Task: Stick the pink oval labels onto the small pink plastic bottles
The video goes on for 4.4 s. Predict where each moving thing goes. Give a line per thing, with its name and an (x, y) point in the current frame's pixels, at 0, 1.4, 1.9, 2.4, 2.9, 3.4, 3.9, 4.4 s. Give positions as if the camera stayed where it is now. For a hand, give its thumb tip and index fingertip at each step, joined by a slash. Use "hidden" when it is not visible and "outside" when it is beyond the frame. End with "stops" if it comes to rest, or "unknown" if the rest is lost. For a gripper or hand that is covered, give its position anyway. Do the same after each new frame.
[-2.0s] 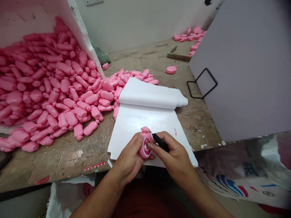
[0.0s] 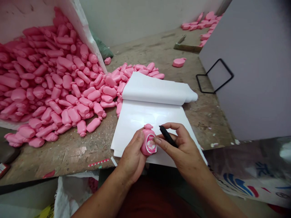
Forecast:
black pen-like knife: (168, 136) (169, 136) (168, 136) (167, 136) (168, 135) (168, 134) (164, 141) (187, 139)
left hand: (143, 129)/(151, 127) (146, 130)/(151, 127) (146, 129)/(151, 127) (145, 130)/(151, 128) (148, 130)/(153, 127) (157, 142)/(154, 126) (161, 151)/(154, 129) (158, 154)/(150, 130)
right hand: (154, 136)/(161, 128) (153, 136)/(161, 127) (153, 137)/(160, 127) (153, 137)/(160, 127) (153, 137)/(160, 127) (155, 136)/(160, 126) (155, 139)/(153, 127) (170, 137)/(169, 132)

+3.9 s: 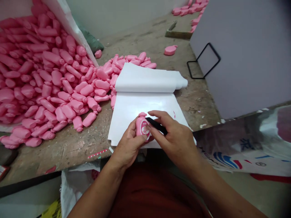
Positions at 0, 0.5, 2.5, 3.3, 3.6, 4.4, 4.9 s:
small pink plastic bottle: (90, 119) (90, 119) (82, 118) (100, 119) (96, 110) (130, 129) (155, 132)
black pen-like knife: (156, 125) (176, 120) hidden (172, 141) (177, 124) (173, 98) (182, 132)
white glossy backing sheet: (146, 114) (146, 114) (146, 114) (145, 117) (142, 107) (146, 78) (146, 78)
left hand: (154, 133)/(147, 116) (151, 136)/(144, 117) (93, 119)/(94, 115) (112, 124)/(108, 118) (107, 109)/(106, 108) (132, 133)/(136, 126) (151, 135)/(157, 130)
right hand: (148, 124)/(146, 114) (161, 120)/(160, 116) unknown

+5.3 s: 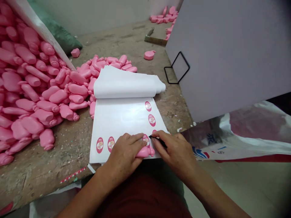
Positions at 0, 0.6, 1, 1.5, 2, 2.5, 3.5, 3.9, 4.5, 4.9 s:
small pink plastic bottle: (143, 152) (138, 146) (144, 155) (144, 156) (145, 156) (144, 155) (118, 135) (121, 143) (129, 161) (122, 151)
black pen-like knife: (160, 141) (159, 139) (159, 140) (158, 140) (158, 140) (158, 139) (174, 142) (189, 163) (180, 178) (141, 149)
pink oval label: (146, 141) (146, 141) (146, 141) (146, 141) (146, 141) (146, 141) (158, 145) (167, 171) (152, 179) (129, 156)
left hand: (141, 152)/(147, 143) (142, 149)/(145, 139) (142, 154)/(149, 145) (139, 155)/(149, 146) (139, 155)/(148, 145) (140, 154)/(148, 145) (131, 135)/(124, 126) unknown
right hand: (156, 136)/(152, 138) (153, 137)/(150, 138) (153, 136)/(152, 138) (153, 135)/(152, 137) (154, 136)/(151, 138) (152, 136)/(150, 137) (161, 142)/(161, 141) (170, 167)/(172, 149) (153, 194)/(158, 157) (127, 152)/(134, 135)

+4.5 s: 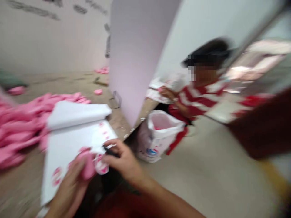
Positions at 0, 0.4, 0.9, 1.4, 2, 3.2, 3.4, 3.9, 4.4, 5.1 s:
small pink plastic bottle: (87, 163) (82, 162) (83, 160) (82, 161) (82, 161) (82, 161) (83, 161) (81, 161) (81, 159) (82, 162)
black pen-like knife: (112, 152) (95, 152) (93, 148) (92, 149) (91, 150) (91, 149) (91, 149) (91, 150) (93, 149) (93, 147)
pink oval label: (101, 164) (87, 165) (86, 161) (86, 162) (84, 162) stops
left hand: (88, 155)/(90, 151) (72, 152)/(84, 149) (72, 152)/(84, 147) (74, 150)/(85, 148) (74, 152)/(84, 147) (73, 153)/(84, 148) (73, 154)/(85, 148) (82, 155)/(85, 148) (84, 157)/(84, 147) (93, 164)/(87, 149)
right hand: (97, 163)/(103, 149) (85, 157)/(91, 147) (84, 152)/(89, 144) (83, 152)/(88, 145) (82, 153)/(87, 144) (80, 153)/(87, 144) (81, 153)/(87, 144) (82, 154)/(87, 145) (84, 153)/(86, 146) (81, 153)/(88, 153)

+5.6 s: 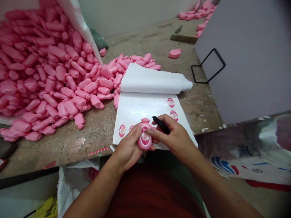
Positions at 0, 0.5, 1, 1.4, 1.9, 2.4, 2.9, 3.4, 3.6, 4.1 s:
small pink plastic bottle: (145, 134) (141, 133) (137, 131) (136, 129) (136, 129) (138, 130) (141, 130) (144, 130) (144, 128) (142, 128)
black pen-like knife: (161, 125) (164, 130) (151, 145) (150, 142) (151, 143) (153, 142) (158, 144) (163, 138) (164, 136) (157, 144)
pink oval label: (145, 136) (141, 134) (139, 131) (137, 128) (137, 128) (141, 130) (144, 130) stops
left hand: (141, 126)/(149, 122) (134, 122)/(143, 120) (130, 121)/(139, 118) (128, 120)/(137, 119) (128, 120)/(136, 119) (132, 120)/(140, 118) (136, 120)/(142, 119) (140, 120)/(145, 118) (137, 120)/(145, 118) (139, 120)/(145, 121)
right hand: (146, 128)/(152, 127) (152, 129)/(154, 124) (153, 146)/(143, 138) (152, 142)/(145, 137) (150, 142)/(139, 136) (153, 141)/(143, 139) (154, 140)/(145, 140) (149, 135)/(148, 141) (150, 135)/(147, 137) (156, 139)/(148, 140)

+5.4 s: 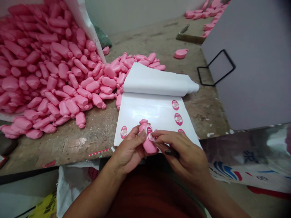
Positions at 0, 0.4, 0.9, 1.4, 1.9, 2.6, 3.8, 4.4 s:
small pink plastic bottle: (148, 137) (147, 137) (148, 137) (150, 136) (152, 135) (154, 135) (148, 130) (154, 136)
black pen-like knife: (170, 152) (175, 149) (179, 150) (178, 154) (179, 156) (177, 158) (197, 156) (176, 133)
pink oval label: (151, 134) (150, 134) (152, 133) (154, 134) (156, 133) (156, 134) (148, 132) (155, 139)
left hand: (150, 131)/(148, 124) (149, 132)/(147, 124) (150, 133)/(148, 124) (151, 131)/(148, 121) (154, 131)/(149, 119) (155, 130)/(153, 120) (145, 122)/(150, 121) (165, 142)/(162, 132)
right hand: (162, 142)/(154, 143) (163, 142)/(156, 138) (166, 141)/(158, 138) (167, 144)/(159, 143) (169, 147)/(158, 144) (173, 149)/(156, 143) (175, 143)/(167, 138) (156, 131)/(156, 129)

